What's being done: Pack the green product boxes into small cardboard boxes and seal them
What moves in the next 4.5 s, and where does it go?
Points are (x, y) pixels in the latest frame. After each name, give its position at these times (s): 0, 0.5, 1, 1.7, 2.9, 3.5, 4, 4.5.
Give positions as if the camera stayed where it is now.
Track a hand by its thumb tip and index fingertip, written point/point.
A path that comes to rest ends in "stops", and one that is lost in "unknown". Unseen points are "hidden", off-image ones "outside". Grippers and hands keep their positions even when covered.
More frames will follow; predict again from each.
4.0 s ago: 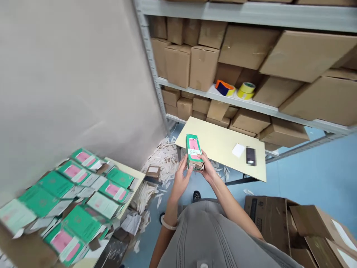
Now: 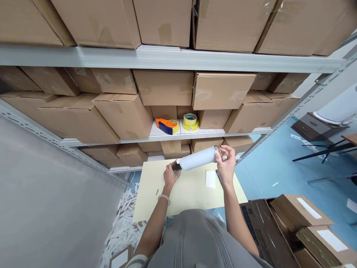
white bottle with metal lid: (200, 158) (200, 161) (193, 165) (198, 157) (180, 150) (177, 154) (184, 150) (184, 153)
left hand: (178, 172)/(173, 164) (177, 163)/(167, 149) (199, 174)/(192, 160) (195, 145)/(212, 157) (187, 160)/(177, 148) (174, 149)/(183, 150) unknown
right hand: (216, 153)/(223, 147) (215, 153)/(221, 147) (203, 155)/(209, 144) (202, 150)/(201, 138) (205, 153)/(189, 171) (181, 172)/(190, 149) (204, 158)/(193, 159) (193, 163)/(184, 172)

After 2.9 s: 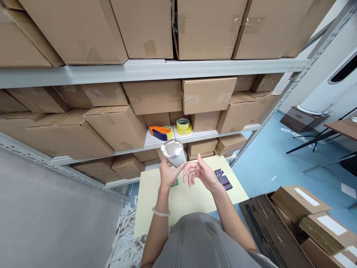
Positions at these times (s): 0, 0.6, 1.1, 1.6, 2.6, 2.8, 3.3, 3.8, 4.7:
green product box: (174, 182) (174, 182) (174, 182) (174, 182) (174, 182) (151, 182) (148, 183) (150, 182) (159, 177)
white bottle with metal lid: (175, 154) (173, 158) (179, 153) (179, 157) (180, 164) (172, 166) (172, 168) (168, 169) (172, 173)
left hand: (183, 163)/(172, 153) (169, 154)/(178, 154) unknown
right hand: (198, 154)/(186, 173) (178, 175)/(184, 152) (198, 159)/(188, 162) (189, 165)/(181, 175) (188, 160)/(191, 153) (176, 162)/(179, 156) (175, 163)/(178, 158) (167, 170)/(164, 161) (175, 177)/(172, 170)

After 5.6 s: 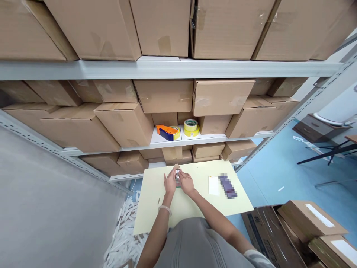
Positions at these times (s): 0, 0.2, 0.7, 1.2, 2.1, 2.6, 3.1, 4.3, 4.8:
green product box: (178, 180) (178, 180) (178, 180) (179, 180) (178, 180) (178, 179) (166, 179) (152, 181) (152, 181)
left hand: (174, 175)/(177, 169) (173, 173)/(176, 170) (177, 174)/(175, 169) (176, 173)/(175, 168) (176, 173)/(176, 173) (177, 172)/(173, 174) (164, 171)/(163, 172) (104, 220)/(88, 220) unknown
right hand: (180, 179)/(178, 173) (182, 173)/(180, 174) (181, 173)/(179, 168) stops

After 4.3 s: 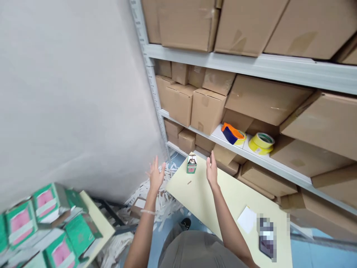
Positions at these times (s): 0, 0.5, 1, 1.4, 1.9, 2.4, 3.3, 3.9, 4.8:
left hand: (164, 163)/(157, 157) outside unknown
right hand: (208, 159)/(212, 151) (167, 198)/(164, 180) outside unknown

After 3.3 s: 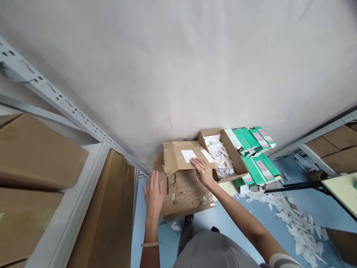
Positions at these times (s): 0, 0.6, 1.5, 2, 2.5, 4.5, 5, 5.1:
small cardboard box with white labels: (189, 156) (281, 168) outside outside outside outside outside outside
left hand: (161, 182)/(158, 171) (236, 180)/(229, 165) outside outside unknown
right hand: (198, 169)/(189, 160) outside/(334, 219) outside outside outside outside outside unknown

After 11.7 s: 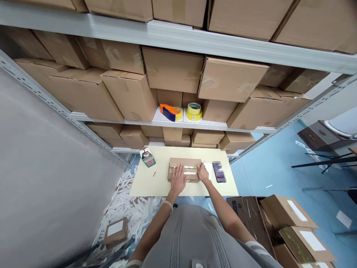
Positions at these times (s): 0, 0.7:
right hand: (199, 166)/(199, 166) (179, 131)/(183, 124)

